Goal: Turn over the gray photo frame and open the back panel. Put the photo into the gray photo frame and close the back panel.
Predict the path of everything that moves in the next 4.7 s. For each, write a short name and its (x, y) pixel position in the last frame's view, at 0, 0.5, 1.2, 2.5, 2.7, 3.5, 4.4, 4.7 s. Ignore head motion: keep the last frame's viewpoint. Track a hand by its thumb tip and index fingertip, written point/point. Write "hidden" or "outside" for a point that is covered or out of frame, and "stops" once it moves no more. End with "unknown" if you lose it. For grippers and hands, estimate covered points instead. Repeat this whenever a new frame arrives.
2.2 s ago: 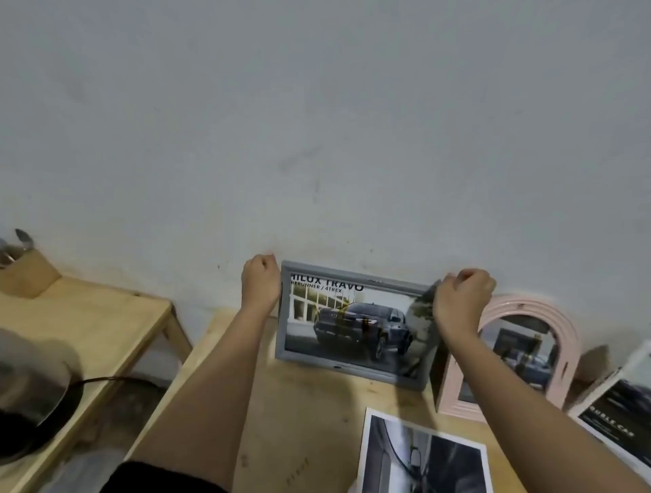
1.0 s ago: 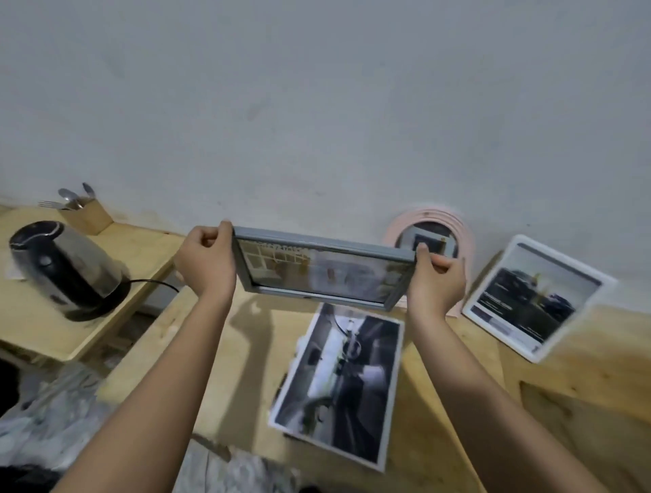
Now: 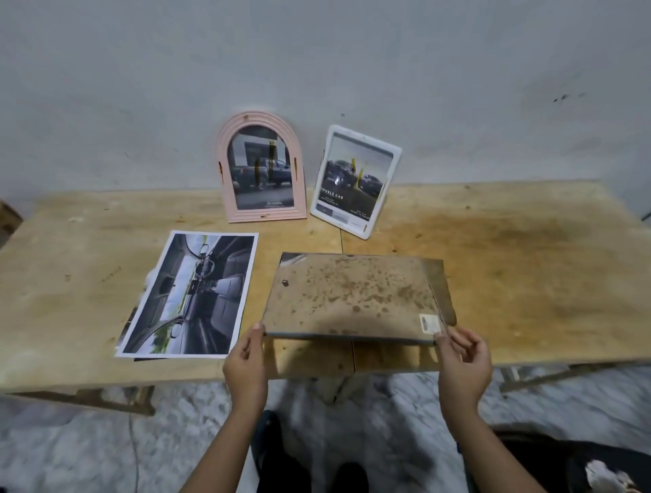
gray rectangular photo frame: (354, 301) (358, 315) (373, 309) (380, 311) (378, 311) (360, 304) (354, 304) (353, 303)
stained brown cardboard back panel: (354, 296) (358, 313) (373, 307) (378, 307) (375, 305) (418, 228) (503, 275) (503, 275)
left hand: (256, 326)/(263, 323) (306, 354)/(266, 323) (303, 348)/(268, 323) (312, 348)/(273, 315) (312, 348)/(273, 317) (316, 350)/(279, 321) (311, 349)/(274, 317) (312, 348)/(274, 316)
right hand: (441, 332)/(455, 325) (314, 285)/(309, 272) (277, 286)/(284, 265) (284, 296)/(286, 280) (283, 290)/(286, 277) (476, 141)/(482, 152) (470, 337)/(463, 331) (414, 335)/(431, 325)

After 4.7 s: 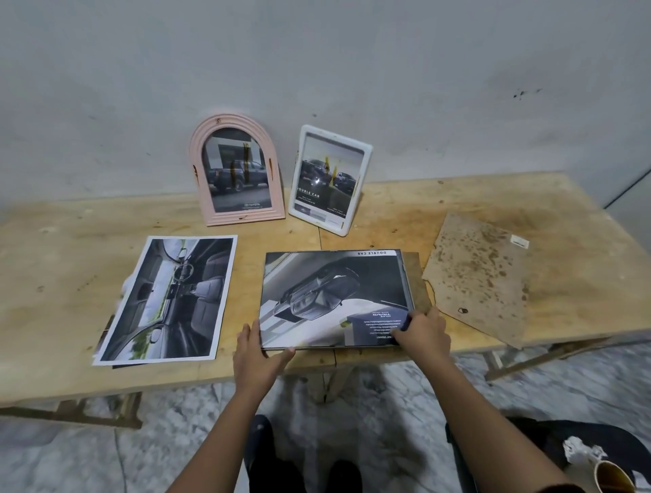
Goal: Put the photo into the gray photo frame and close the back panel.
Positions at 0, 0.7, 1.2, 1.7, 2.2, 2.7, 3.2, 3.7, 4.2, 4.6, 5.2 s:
Hilux pickup brochure photo (Double Cab on reverse): (337, 299) (370, 273) (211, 241) (20, 290) (15, 328) outside stops
white-bordered car interior photo: (171, 299) (171, 299) (171, 299) (171, 299) (171, 299) (171, 299) (183, 306) (185, 288) (273, 222) (347, 294) (354, 322)
left hand: (293, 345)/(255, 317) (279, 347)/(262, 326) (130, 249)/(112, 225) outside outside (53, 290)/(57, 274) (128, 306)/(123, 296) (99, 286)/(93, 280) (196, 239)/(204, 204) (309, 338)/(327, 304) (334, 325)/(325, 293)
right hand: (393, 327)/(408, 317) (442, 276)/(443, 274) (243, 152)/(241, 141) (50, 263)/(57, 260) (28, 294)/(44, 269) (152, 268)/(162, 258) (192, 313)/(209, 307) (192, 288)/(196, 289) (267, 224)/(271, 216) (411, 251)/(380, 267) (391, 306)/(406, 292)

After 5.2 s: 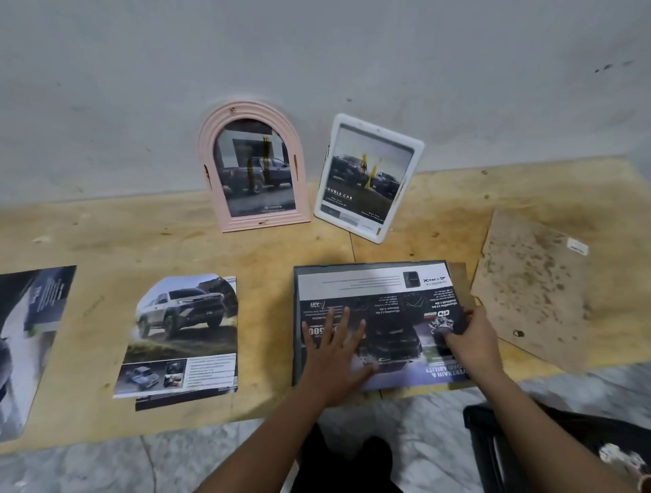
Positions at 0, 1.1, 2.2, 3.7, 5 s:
stained brown cardboard back panel: (534, 285) (519, 293) (415, 328) (375, 320) (373, 326)
white-bordered car interior photo: (380, 325) (458, 369) stops
left hand: (380, 362)/(364, 317) (508, 259)/(482, 255) (331, 309)/(334, 315) (300, 347)/(297, 333) (334, 349)/(327, 285)
right hand: (441, 333)/(458, 317) (588, 319)/(593, 316) (447, 263)/(470, 278) (431, 302)/(449, 282) (385, 344)/(385, 271)

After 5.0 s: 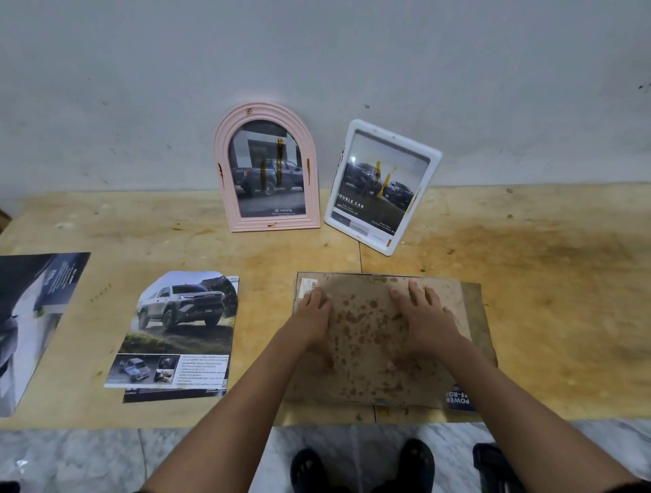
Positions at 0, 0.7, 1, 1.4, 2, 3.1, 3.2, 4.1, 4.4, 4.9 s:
left hand: (331, 359)/(330, 292) (324, 334)/(327, 282) (328, 337)/(330, 285) (325, 323)/(329, 284) (329, 336)/(330, 281) (336, 361)/(323, 283) (337, 371)/(322, 286) (332, 351)/(328, 301) (401, 384)/(384, 313) (398, 387)/(381, 312)
right hand: (386, 361)/(392, 283) (401, 363)/(420, 286) (414, 343)/(418, 290) (418, 347)/(412, 287) (378, 364)/(368, 289) (376, 359)/(332, 289) (377, 361)/(341, 296) (396, 378)/(403, 312) (427, 391)/(447, 322) (433, 361)/(438, 308)

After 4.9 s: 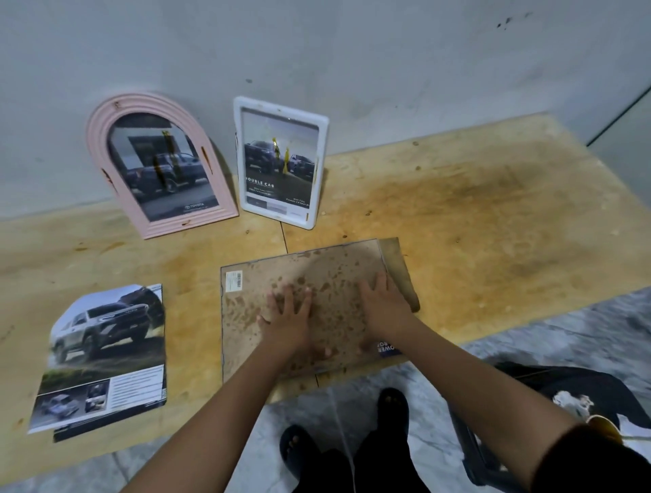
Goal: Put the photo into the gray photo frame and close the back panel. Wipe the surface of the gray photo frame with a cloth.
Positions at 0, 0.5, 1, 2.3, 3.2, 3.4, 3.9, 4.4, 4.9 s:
gray rectangular photo frame: (310, 310) (314, 312) (310, 311) (295, 334) (304, 312) (305, 314) stops
white-bordered car interior photo: (389, 349) (391, 346) (385, 355) (296, 333) (306, 311) (307, 312) (306, 333) stops
olive-brown cloth: (400, 272) (400, 272) (400, 272) (369, 270) (407, 183) (376, 194) (256, 298) (277, 294) (285, 304)
left hand: (332, 350)/(308, 285) (250, 319)/(235, 304) (243, 335)/(223, 321) (200, 379)/(213, 356) (218, 350)/(225, 332) (212, 359)/(214, 338) (206, 299)/(222, 290) (219, 295)/(239, 289) (234, 297)/(237, 296)
right hand: (360, 319)/(358, 269) (370, 310)/(392, 282) (366, 313)/(392, 301) (389, 278)/(408, 273) (430, 152)/(419, 149) (382, 171)/(370, 171) (249, 203)/(254, 218) (294, 250)/(287, 250) (293, 278)/(300, 264)

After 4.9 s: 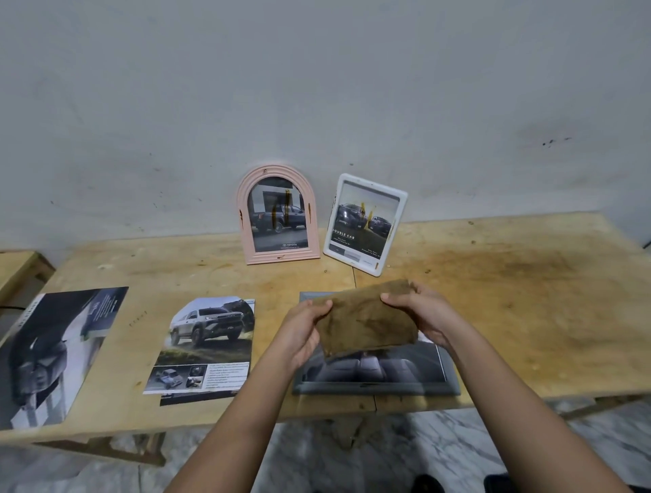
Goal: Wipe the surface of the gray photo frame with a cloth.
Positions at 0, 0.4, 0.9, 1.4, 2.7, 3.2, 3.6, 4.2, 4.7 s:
gray rectangular photo frame: (374, 348) (374, 348) (374, 348) (374, 348) (382, 344) (380, 343) (381, 346) (376, 339) (372, 334)
white-bordered car interior photo: (374, 364) (374, 364) (374, 364) (374, 364) (382, 349) (381, 348) (382, 351) (378, 344) (372, 341)
olive-brown cloth: (366, 320) (373, 271) (383, 325) (369, 311) (319, 296) (343, 288) (327, 301) (330, 292) (326, 304)
left hand: (334, 304)/(337, 303) (338, 262)/(321, 264) (395, 291)/(398, 283) (302, 366)/(310, 360) (301, 338)/(286, 326) stops
right hand: (379, 297)/(383, 290) (398, 260)/(406, 253) (414, 284)/(381, 290) (370, 279)/(353, 295) (306, 301)/(290, 293) (338, 291)/(319, 282) (319, 310)/(305, 308) (311, 292)/(305, 277) (308, 297)/(301, 278)

